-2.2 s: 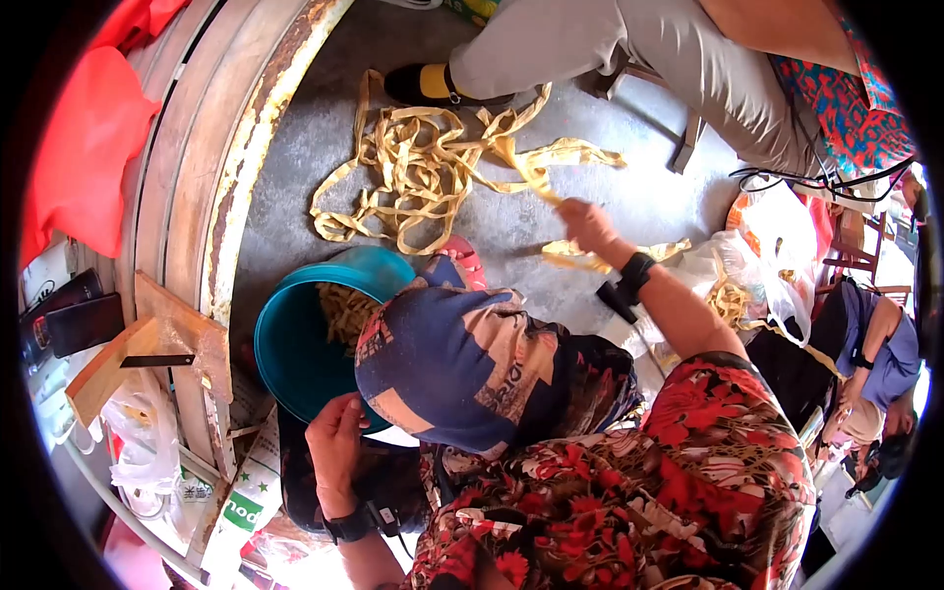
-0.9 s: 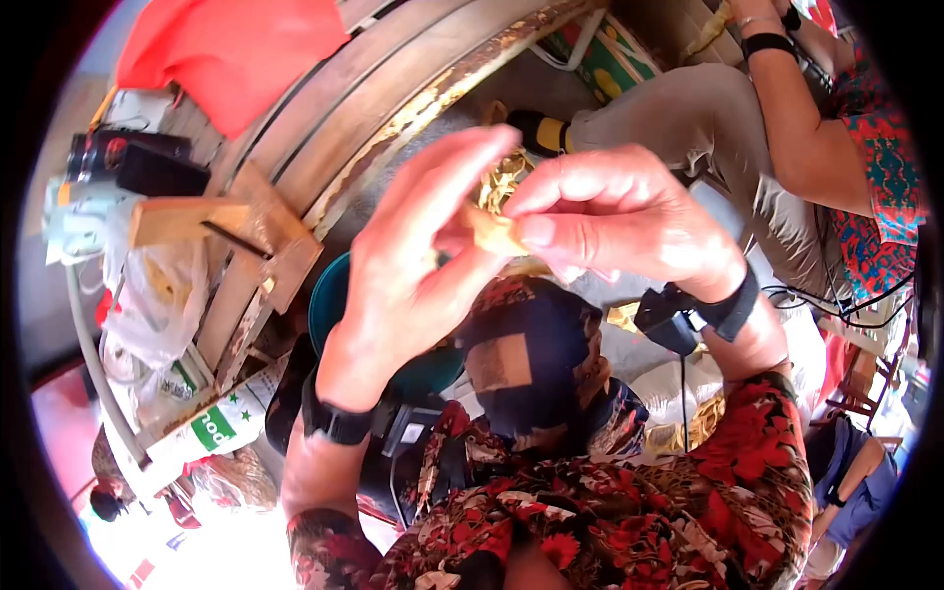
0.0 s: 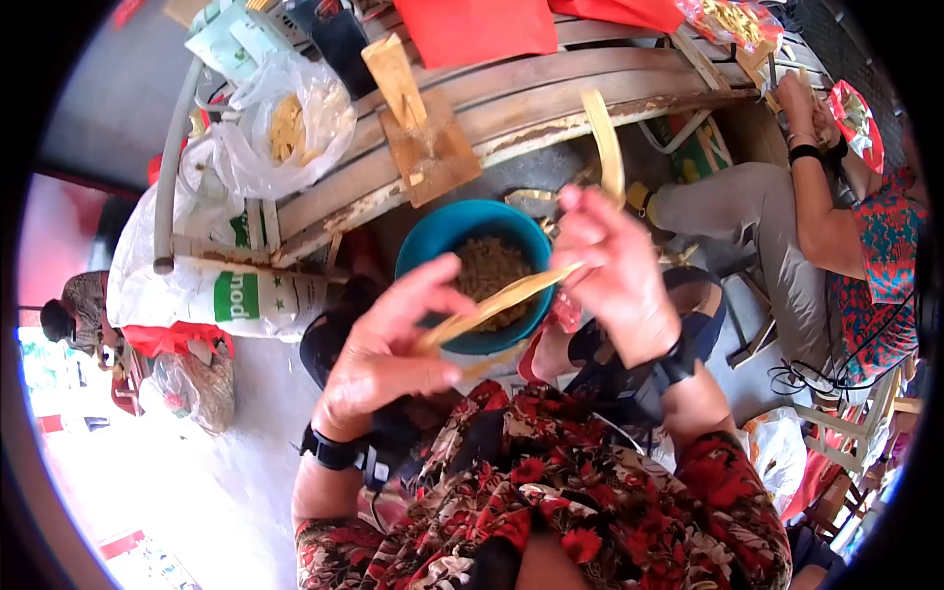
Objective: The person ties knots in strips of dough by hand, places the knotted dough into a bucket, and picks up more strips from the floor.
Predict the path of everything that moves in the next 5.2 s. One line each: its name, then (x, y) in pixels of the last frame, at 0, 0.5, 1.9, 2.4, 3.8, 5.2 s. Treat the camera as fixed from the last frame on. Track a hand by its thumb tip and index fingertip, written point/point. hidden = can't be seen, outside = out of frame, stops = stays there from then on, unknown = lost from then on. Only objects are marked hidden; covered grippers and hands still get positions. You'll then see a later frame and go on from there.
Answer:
long yellow dough strip: (494, 305) (504, 264) (480, 321) (464, 353) (442, 308) (433, 164)
left hand: (458, 373)/(456, 267) (254, 260)/(253, 261) (458, 348)/(464, 339) (446, 349)/(447, 338) (414, 321)/(417, 309) (403, 206)/(409, 187)
right hand: (596, 190)/(575, 193) (901, 205)/(894, 200) (513, 286)/(494, 288) (496, 319)/(495, 346) (503, 263)/(483, 295) (475, 124)/(468, 142)

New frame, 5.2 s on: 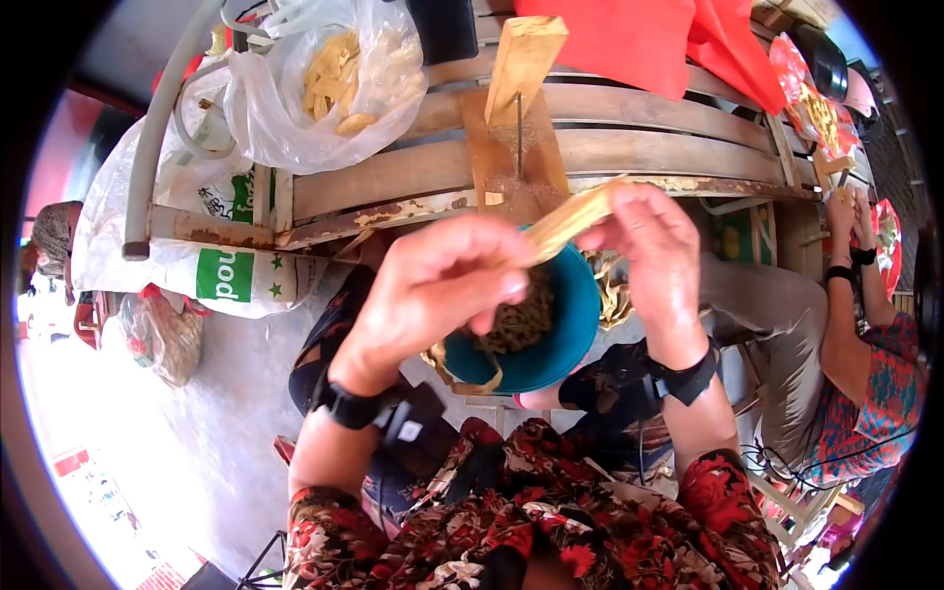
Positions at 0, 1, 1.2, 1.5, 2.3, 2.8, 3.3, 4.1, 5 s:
long yellow dough strip: (561, 226) (549, 401) (544, 385) (570, 396) (521, 161) (559, 212) (535, 370) (527, 366) (507, 302)
left hand: (518, 282)/(527, 253) (532, 367)/(542, 337) (545, 403)/(561, 396) (541, 405)/(535, 377) (493, 162)/(482, 163) (511, 258)/(525, 231) (538, 366)/(548, 328) (529, 358)/(549, 374) (471, 300)/(464, 286)
right hand: (624, 191)/(598, 202) (589, 406)/(579, 325) (586, 378)/(597, 317) (623, 396)/(612, 423) (552, 160)/(556, 158) (627, 171)/(602, 179) (577, 335)/(553, 353) (566, 361)/(585, 307) (553, 310)/(563, 345)

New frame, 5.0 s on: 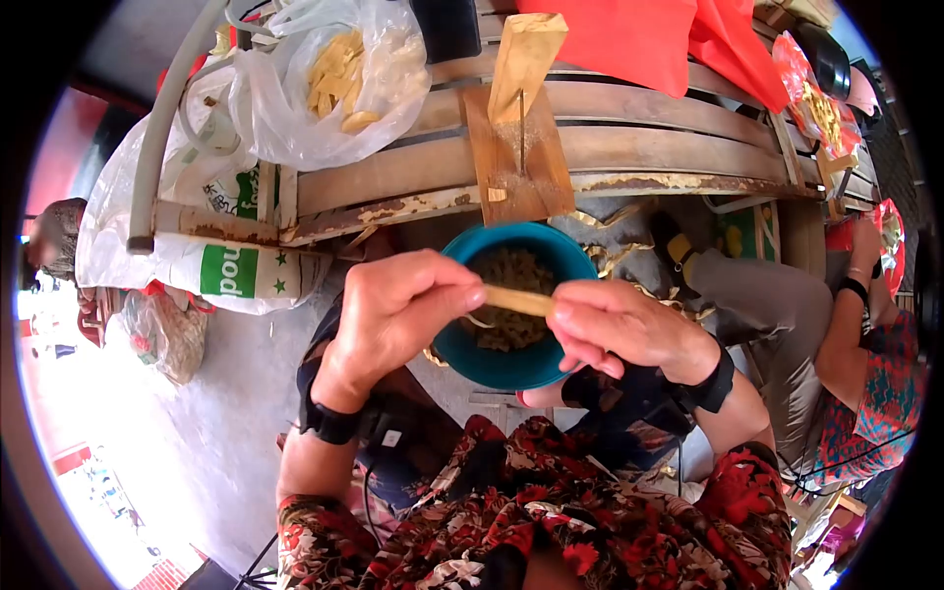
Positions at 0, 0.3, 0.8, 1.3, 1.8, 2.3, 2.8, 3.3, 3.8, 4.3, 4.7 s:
long yellow dough strip: (513, 299) (521, 160) (561, 228) (534, 402) (534, 356) (552, 376) (539, 400) (533, 357) (518, 288) (507, 164) (558, 258)
left hand: (477, 297)/(470, 283) (499, 162)/(486, 162) (511, 293)/(515, 271) (531, 396)/(552, 358) (518, 353)/(522, 348) (536, 384)/(554, 339) (531, 386)/(556, 415) (488, 361)/(490, 351) (488, 289)/(482, 273) (501, 161)/(486, 176) (506, 279)/(516, 288)
right hand: (559, 308)/(569, 343) (549, 157)/(559, 156) (640, 178)/(611, 192) (569, 381)/(560, 392) (551, 385)/(583, 345) (563, 375)/(577, 329) (575, 389)/(574, 331) (604, 354)/(578, 372) (552, 286)/(555, 321) (552, 163)/(565, 170) (648, 214)/(611, 226)

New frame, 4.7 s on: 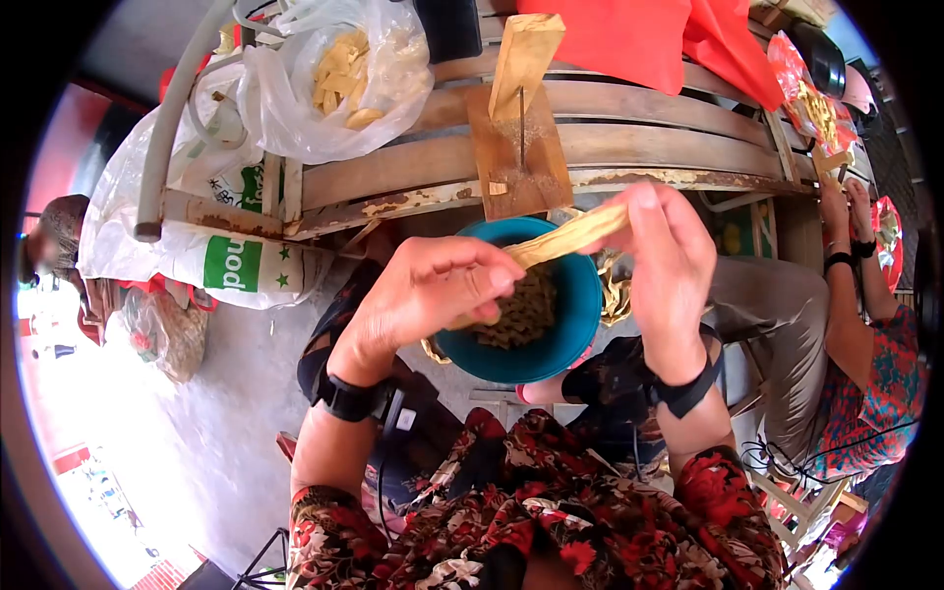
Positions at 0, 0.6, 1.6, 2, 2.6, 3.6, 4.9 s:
long yellow dough strip: (558, 240) (528, 341) (536, 328) (516, 245) (490, 149) (555, 399) (573, 360)
left hand: (508, 260)/(517, 271) (534, 334)/(537, 314) (497, 340)/(491, 326) (512, 316)/(507, 305) (484, 152)/(472, 153) (559, 397)/(566, 358) (539, 355)/(540, 337)
right hand: (642, 196)/(607, 209) (563, 350)/(572, 312) (615, 305)/(575, 324) (539, 330)/(544, 333) (557, 152)/(571, 161) (601, 370)/(595, 343) (571, 340)/(549, 373)

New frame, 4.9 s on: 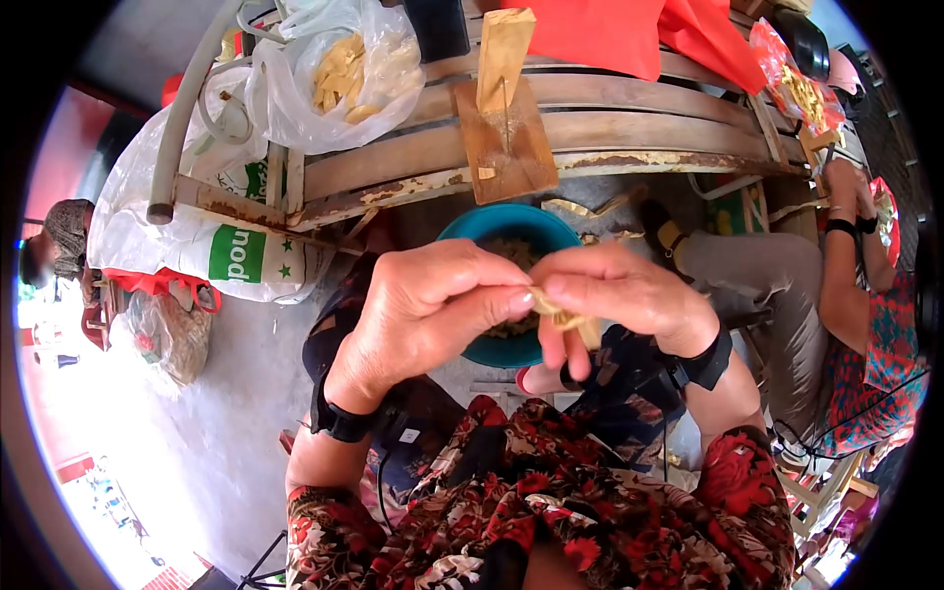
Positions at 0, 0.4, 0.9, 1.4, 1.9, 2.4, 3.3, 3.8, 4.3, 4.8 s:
long yellow dough strip: (553, 307) (505, 166) (519, 146) (515, 316) (538, 334) (526, 343) (503, 269) (472, 141) (490, 237) (563, 363)
left hand: (520, 303)/(520, 286) (473, 164)/(470, 171) (509, 161)/(506, 160) (513, 304)/(515, 287) (545, 338)/(545, 301) (530, 336)/(541, 341) (461, 260)/(453, 251) (468, 140)/(455, 151) (464, 291)/(478, 268) (516, 354)/(519, 345)
right hand: (548, 284)/(533, 325) (542, 161)/(548, 178) (534, 145)/(530, 151) (588, 281)/(576, 282) (560, 346)/(585, 267) (597, 333)/(599, 313) (549, 273)/(554, 302) (541, 143)/(553, 151) (644, 171)/(602, 176) (674, 379)/(637, 365)

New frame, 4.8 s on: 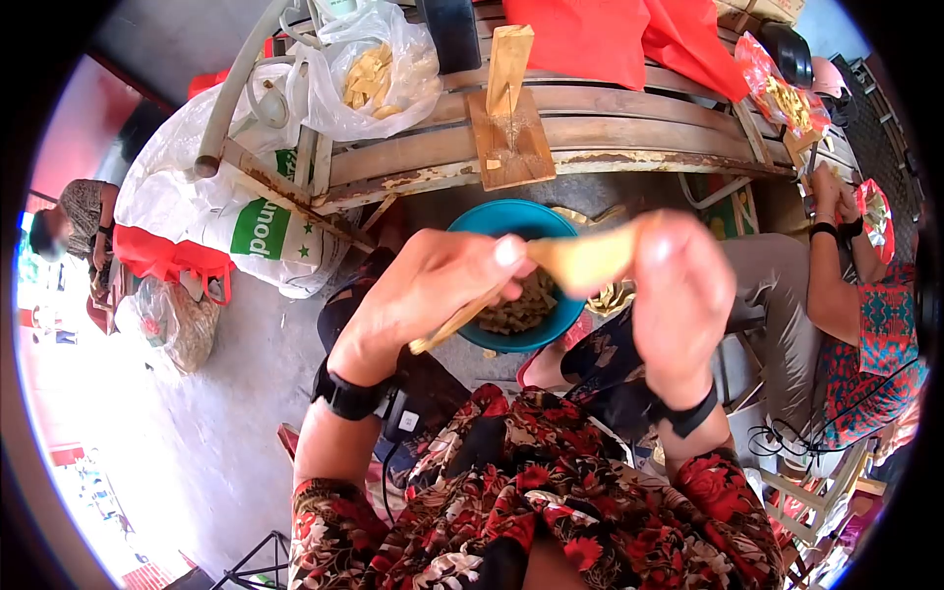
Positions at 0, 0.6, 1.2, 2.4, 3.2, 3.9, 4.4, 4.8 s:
long yellow dough strip: (553, 258) (533, 281) (533, 282) (512, 148) (536, 170) (533, 259) (536, 274) (544, 266)
left hand: (515, 253)/(519, 272) (530, 275)/(530, 257) (541, 272)/(549, 290) (489, 151)/(483, 151) (495, 197)/(503, 213) (532, 259)/(537, 232) (529, 258)/(555, 283) (502, 266)/(502, 259)
right hand: (640, 246)/(611, 245) (561, 294)/(576, 239) (600, 265)/(587, 256) (539, 148)/(545, 145) (605, 136)/(585, 150) (560, 261)/(573, 207) (573, 267)/(569, 205) (616, 250)/(599, 285)

